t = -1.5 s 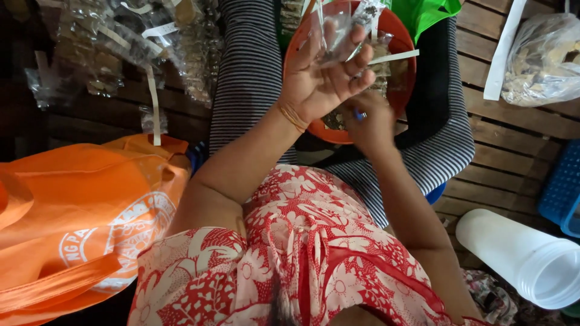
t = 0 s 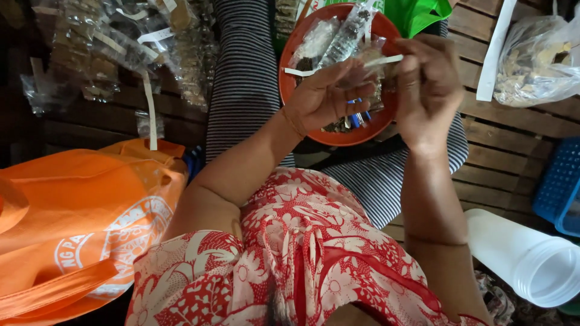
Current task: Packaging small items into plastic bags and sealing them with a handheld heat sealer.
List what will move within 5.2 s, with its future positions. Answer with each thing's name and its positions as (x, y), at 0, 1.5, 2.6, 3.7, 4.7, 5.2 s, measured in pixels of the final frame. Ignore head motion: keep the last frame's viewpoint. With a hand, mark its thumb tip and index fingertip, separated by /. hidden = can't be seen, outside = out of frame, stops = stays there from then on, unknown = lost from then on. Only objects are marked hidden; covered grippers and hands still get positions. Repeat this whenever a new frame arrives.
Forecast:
small clear plastic bag: (373, 65) (382, 90) (379, 99) (377, 99) (398, 99) (377, 101)
left hand: (345, 65)/(368, 66) (384, 87)/(390, 76) (381, 87)/(384, 83) (382, 84)/(387, 82) (390, 90)/(390, 92) (379, 84)/(370, 95)
right hand: (407, 60)/(398, 44) (391, 74)/(394, 65) (393, 89)/(391, 93) (389, 85)/(388, 89) (391, 94)/(382, 90) (385, 83)/(386, 87)

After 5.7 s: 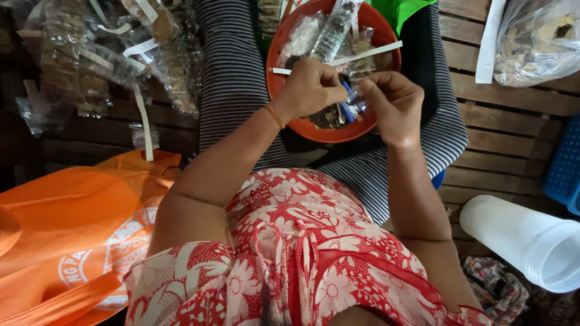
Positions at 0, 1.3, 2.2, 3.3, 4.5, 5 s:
small clear plastic bag: (355, 96) (399, 76) (393, 61) (389, 72) (375, 68) (372, 69)
strip of clear spice sachets with white tab: (335, 31) (384, 15) (430, 66) (422, 82) (387, 72) (382, 74)
left hand: (345, 93)/(333, 104) (363, 22)/(363, 14) (395, 77)/(406, 39) (386, 63)/(389, 61) (373, 57)/(372, 57) (374, 60)/(371, 61)
right hand: (364, 82)/(362, 82) (421, 67)/(418, 69) (424, 43)/(421, 46) (407, 60)/(404, 51) (378, 62)/(381, 58) (336, 108)/(357, 102)

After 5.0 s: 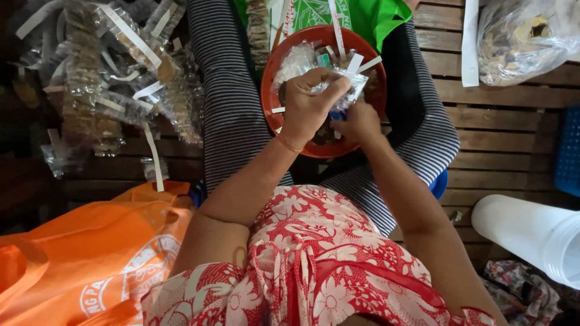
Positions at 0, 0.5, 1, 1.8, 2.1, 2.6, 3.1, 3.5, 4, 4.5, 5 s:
blue stapler: (338, 115) (391, 58) (380, 68) (375, 68) (374, 69) (373, 63) (385, 58) (369, 88) (372, 105) (367, 103) (342, 139)
small clear plastic bag: (350, 87) (354, 104) (351, 107) (347, 109) (345, 110) (343, 109) (338, 102) hidden hidden hidden hidden
strip of clear spice sachets with white tab: (343, 92) (347, 113) (346, 116) (343, 116) (340, 117) (339, 118) (335, 116) (323, 86) (327, 76) (331, 81) (318, 143)
left hand: (350, 79)/(347, 80) (352, 97)/(352, 104) (352, 97)/(349, 109) (352, 96)/(347, 107) (348, 98)/(342, 104) (358, 96)/(353, 107) (351, 98)/(352, 84) (327, 48)/(338, 46) (317, 29)/(327, 32) (320, 23)/(339, 19) (312, 108)/(310, 104)
right hand: (328, 125)/(349, 117) (396, 54)/(385, 52) (382, 66)/(380, 61) (375, 66)/(376, 65) (373, 68)/(377, 68) (366, 68)/(374, 65) (385, 59)/(387, 50) (350, 86)/(364, 91) (375, 86)/(366, 94) (337, 110)/(356, 101) (321, 144)/(331, 137)

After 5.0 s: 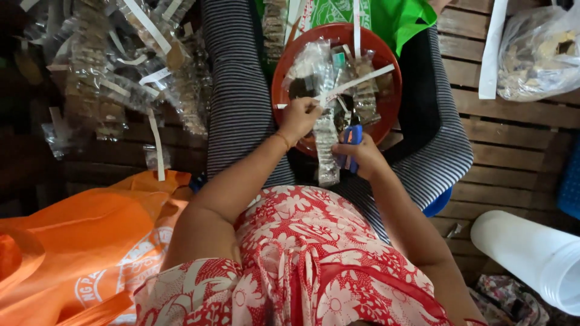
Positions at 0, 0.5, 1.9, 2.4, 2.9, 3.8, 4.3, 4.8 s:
blue stapler: (352, 145) (352, 126) (357, 122) (394, 108) (410, 110) (418, 115) (425, 113) (427, 113)
strip of clear spice sachets with white tab: (325, 145) (331, 131) (332, 121) stops
orange and white paper strip: (293, 29) (293, 29) hidden (344, 71) (400, 88) (422, 84) (430, 82) (434, 82)
left hand: (322, 108)/(320, 104) (326, 89)/(328, 85) unknown
right hand: (329, 148)/(339, 141) (337, 137)/(343, 132) (344, 130)/(352, 124) (378, 94)/(378, 88) (394, 94)/(401, 91) (407, 98)/(413, 94) (416, 96)/(423, 93) (419, 96)/(426, 92)

